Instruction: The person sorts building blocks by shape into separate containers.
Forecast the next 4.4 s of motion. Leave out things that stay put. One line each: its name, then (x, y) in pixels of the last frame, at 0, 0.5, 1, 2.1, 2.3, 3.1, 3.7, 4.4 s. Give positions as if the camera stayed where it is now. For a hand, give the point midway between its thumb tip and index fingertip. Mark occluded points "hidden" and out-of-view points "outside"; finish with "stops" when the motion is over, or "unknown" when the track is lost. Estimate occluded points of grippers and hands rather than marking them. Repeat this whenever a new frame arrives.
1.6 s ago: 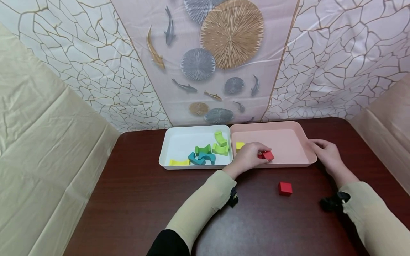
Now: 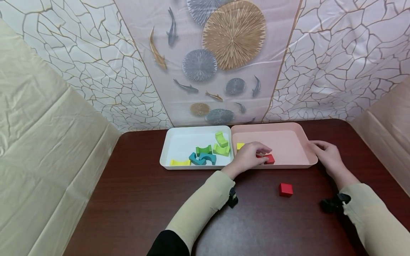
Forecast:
left hand: (273, 154) (275, 155) (279, 158) (286, 172) (287, 175) (290, 184) (289, 187) (288, 188)

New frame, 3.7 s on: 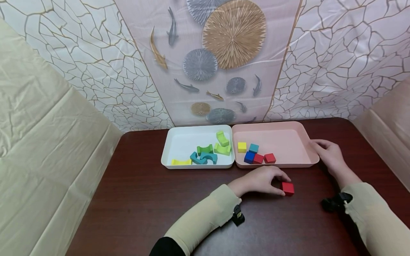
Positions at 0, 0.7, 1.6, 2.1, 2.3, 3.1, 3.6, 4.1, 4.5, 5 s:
red cube block: (288, 188) (288, 188) (288, 188) (288, 186) (290, 182) (286, 169) (281, 163) (276, 160) (272, 156) (268, 150)
left hand: (290, 187) (289, 187) (290, 187) (290, 185) (291, 182) (288, 167) (284, 162) (278, 158) (275, 154) (270, 149)

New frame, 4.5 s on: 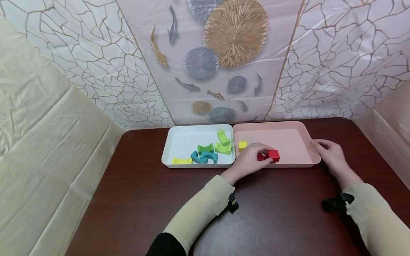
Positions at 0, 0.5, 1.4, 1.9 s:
red cube block: (274, 156) (269, 150) stops
left hand: (276, 154) (271, 149) stops

